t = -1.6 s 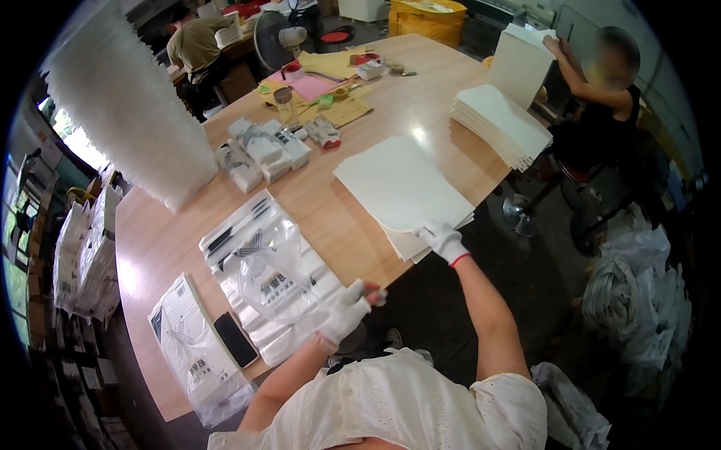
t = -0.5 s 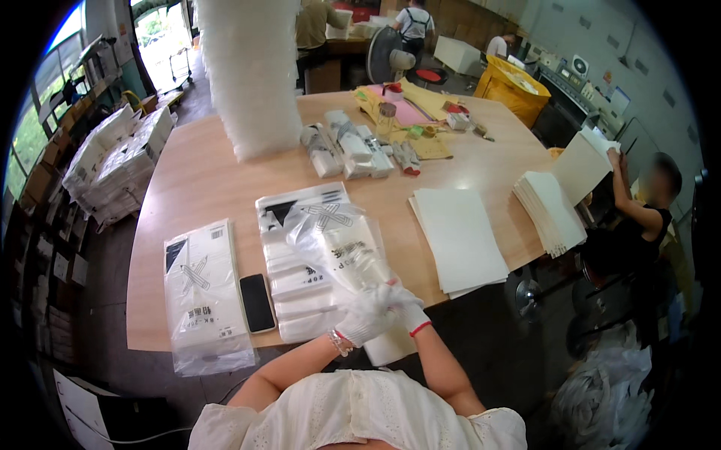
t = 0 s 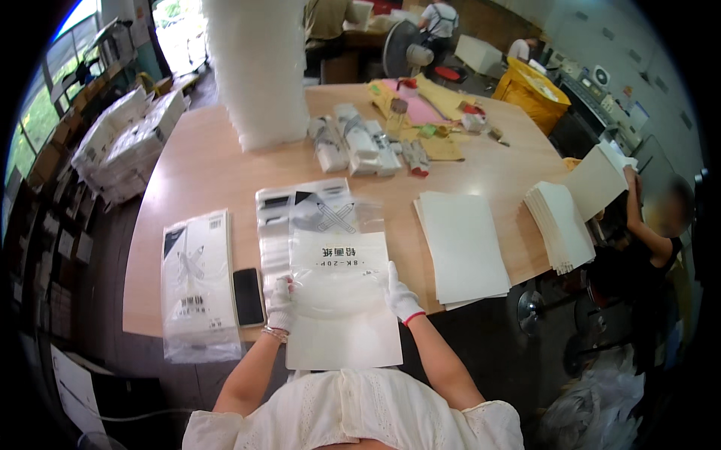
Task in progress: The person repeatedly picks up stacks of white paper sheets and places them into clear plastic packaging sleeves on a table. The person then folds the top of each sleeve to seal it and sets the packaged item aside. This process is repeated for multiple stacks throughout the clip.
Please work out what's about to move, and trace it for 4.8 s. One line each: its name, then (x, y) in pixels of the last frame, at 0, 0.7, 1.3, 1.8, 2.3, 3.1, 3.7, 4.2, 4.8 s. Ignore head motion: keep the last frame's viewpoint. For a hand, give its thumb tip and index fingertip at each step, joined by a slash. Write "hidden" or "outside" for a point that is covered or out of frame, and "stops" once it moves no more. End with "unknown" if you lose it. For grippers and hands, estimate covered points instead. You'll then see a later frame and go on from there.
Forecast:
stack of white paper sheets: (341, 301) (344, 302) (194, 276) (201, 273) stops
clear printed plastic sleeve: (338, 253) (346, 306) (196, 281) (202, 281) stops
stack of white paper sheets: (462, 245) (462, 245) (462, 245) (462, 245) (462, 245) (466, 248) (437, 288) (405, 296) (366, 290)
clear printed plastic sleeve: hidden (308, 221) (308, 221) (310, 257) (316, 252) (328, 253) (328, 253) (324, 265) (335, 251)
left hand: (291, 289)/(292, 284) (313, 368)/(313, 355) (173, 340)/(171, 337) (326, 312)/(323, 303) (314, 279)/(316, 280) (307, 259)/(300, 236) (402, 307)/(407, 308) (372, 325)/(371, 294) (382, 302)/(382, 282)
right hand: (384, 286)/(393, 265) (413, 340)/(402, 344) (227, 341)/(227, 342) (362, 340)/(360, 337) (326, 290)/(327, 292) (437, 303)/(451, 278) (412, 337)/(409, 333) (398, 324)/(403, 315) (385, 298)/(398, 282)

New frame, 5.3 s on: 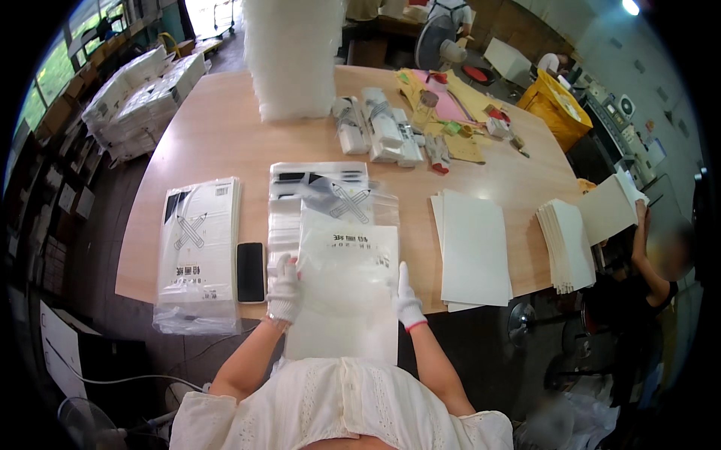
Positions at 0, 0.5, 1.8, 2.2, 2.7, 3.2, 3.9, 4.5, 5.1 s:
stack of white paper sheets: (347, 292) (346, 270) (200, 242) stops
clear printed plastic sleeve: (349, 242) (346, 278) (199, 251) stops
stack of white paper sheets: (473, 247) (473, 247) (473, 247) (473, 247) (473, 247) (476, 251) (428, 303) (419, 282) (354, 282)
clear printed plastic sleeve: hidden (318, 187) (323, 239) (329, 237) (333, 233) (335, 236) (335, 236) (324, 241) (353, 234)
left hand: (295, 276)/(293, 259) (290, 349)/(293, 344) (327, 297)/(327, 293) (325, 285)/(322, 283) (323, 225)/(330, 219) (309, 254)/(312, 231) (393, 330)/(392, 310) (336, 220)/(342, 210) (341, 273)/(344, 263)
right hand: (392, 286)/(405, 265) (398, 354)/(405, 335) (364, 331)/(362, 327) (342, 308)/(336, 306) (322, 253)/(322, 245) (441, 300)/(460, 278) (447, 327)/(431, 323) (408, 335)/(417, 322) (400, 266)/(411, 253)

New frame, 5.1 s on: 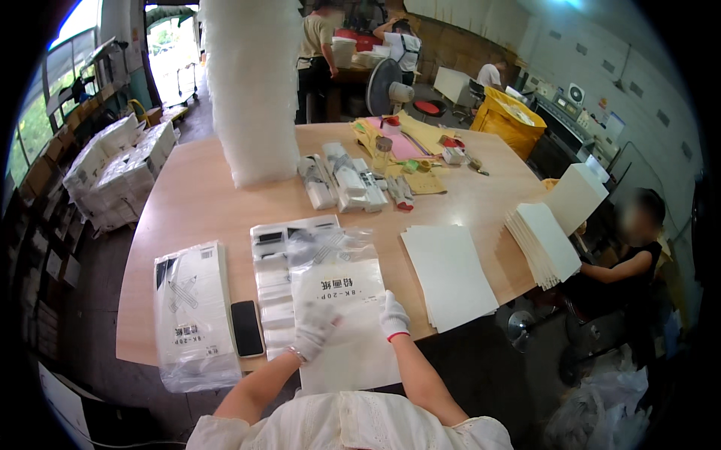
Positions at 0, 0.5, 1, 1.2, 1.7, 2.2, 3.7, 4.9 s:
stack of white paper sheets: (344, 324) (345, 330) (335, 329) (274, 313) (196, 305) stops
clear printed plastic sleeve: (336, 281) (344, 334) (337, 335) (276, 319) (197, 314) stops
stack of white paper sheets: (451, 276) (451, 276) (451, 276) (451, 276) (451, 276) (451, 276) (451, 276) (409, 324)
clear printed plastic sleeve: hidden (297, 256) (297, 256) (297, 256) (297, 256) (312, 289) stops
left hand: (331, 318)/(332, 308) (310, 394)/(310, 389) (304, 397)/(309, 395) (239, 390)/(246, 393) (181, 387)/(180, 386) (324, 336)/(320, 332) (316, 285)/(316, 265) (394, 372)/(393, 349)
right hand: (384, 303)/(393, 290) (394, 376)/(402, 351) (397, 373)/(392, 366) (335, 357)/(328, 345) (253, 379)/(255, 381) (375, 371)/(371, 367) (332, 323)/(330, 319) (404, 346)/(401, 340)

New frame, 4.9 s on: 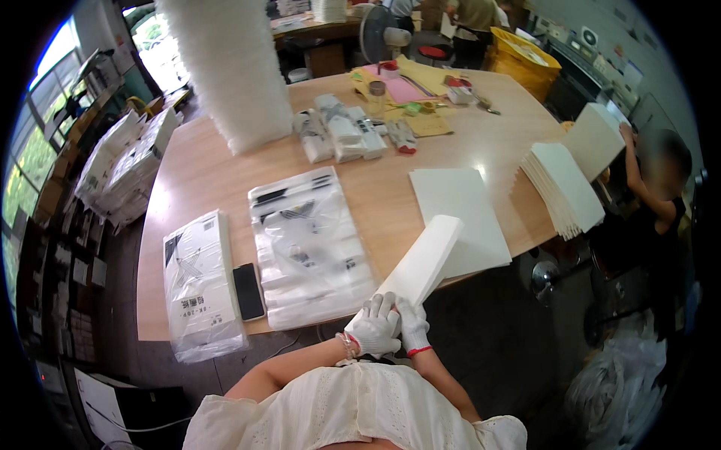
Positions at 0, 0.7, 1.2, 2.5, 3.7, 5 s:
stack of white paper sheets: (411, 276) (361, 273) (342, 291) (194, 281) (201, 278) (201, 278)
clear printed plastic sleeve: (306, 245) (316, 232) (332, 231) (196, 291) (202, 286) (202, 286)
stack of white paper sheets: (462, 214) (462, 214) (462, 214) (462, 214) (462, 214) (424, 279)
clear printed plastic sleeve: hidden hidden hidden (300, 248) (304, 243) (315, 245)
left hand: (394, 329)/(392, 304) (368, 291)/(371, 268) (293, 289)/(288, 275) (182, 344)/(178, 339) (272, 246)/(272, 247) (392, 299)/(397, 290)
right hand: (407, 301)/(405, 293) (379, 283)/(388, 271) (387, 270)/(394, 247) (238, 335)/(238, 334) (350, 273)/(359, 266) (427, 312)/(424, 307)

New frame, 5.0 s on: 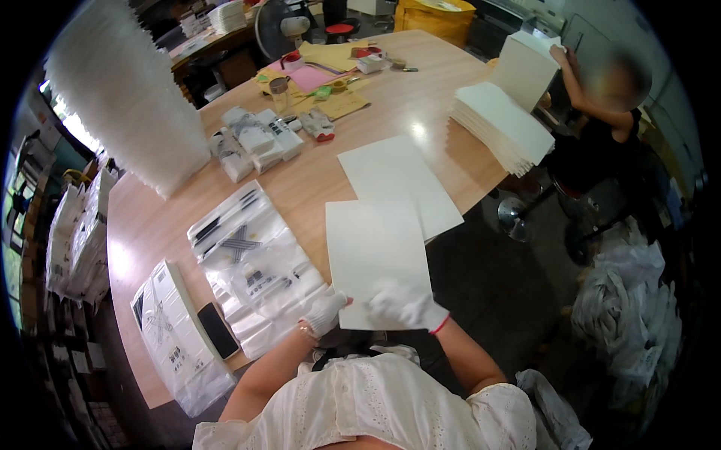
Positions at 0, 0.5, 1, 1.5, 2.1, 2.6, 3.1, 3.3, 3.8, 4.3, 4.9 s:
stack of white paper sheets: (379, 263) (368, 261) (327, 278) (307, 293) (294, 287) (162, 308) (174, 331) stops
clear printed plastic sleeve: (257, 268) (254, 271) (270, 247) (280, 248) (299, 292) (168, 317) (178, 339) stops
stack of white paper sheets: (403, 182) (403, 182) (403, 182) (403, 182) (403, 182) (403, 182) (403, 182) (403, 182) (403, 182) (403, 182) (403, 201)
left hand: (350, 296)/(353, 285) (295, 296)/(275, 268) (332, 294)/(329, 277) (246, 296)/(243, 290) (289, 380)/(291, 372) (168, 398)/(171, 397) (241, 394)/(237, 389) (281, 329)/(273, 321) (274, 299)/(276, 299) (243, 261)/(239, 251) (265, 308)/(259, 296)
right hand: (386, 301)/(383, 296) (364, 297)/(369, 285) (331, 290)/(340, 277) (330, 256)/(328, 233) (389, 336)/(379, 322) (232, 342)/(228, 340) (273, 353)/(272, 352) (328, 327)/(328, 324) (283, 307)/(281, 309) (259, 292)/(257, 281) (403, 272)/(404, 253)

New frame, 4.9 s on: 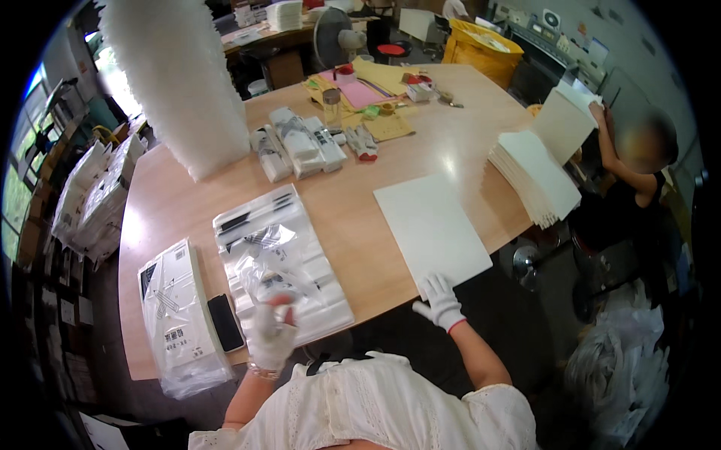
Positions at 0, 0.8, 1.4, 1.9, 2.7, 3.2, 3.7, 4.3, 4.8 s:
stack of white paper sheets: (433, 233) (383, 286) (335, 289) (319, 293) (311, 310) (163, 314) (174, 310) (191, 307) (172, 312)
clear printed plastic sleeve: (278, 263) (278, 263) (297, 256) (307, 245) (323, 307) (181, 318) (189, 316) (198, 315) (174, 318)
left hand: (288, 311)/(286, 299) (381, 347)/(375, 317) (338, 296)/(335, 280) (270, 291)/(257, 279) (308, 389)/(309, 383) (162, 375)/(161, 374) (151, 333)/(148, 328) (161, 303)/(166, 302) (171, 335)/(157, 322)
right hand: (421, 301)/(425, 283) (385, 311)/(384, 303) (361, 322)/(360, 302) (356, 259)/(364, 243) (414, 318)/(406, 318) (231, 354)/(233, 356) (225, 343)/(239, 339) (211, 284)/(216, 273) (306, 306)/(317, 286)

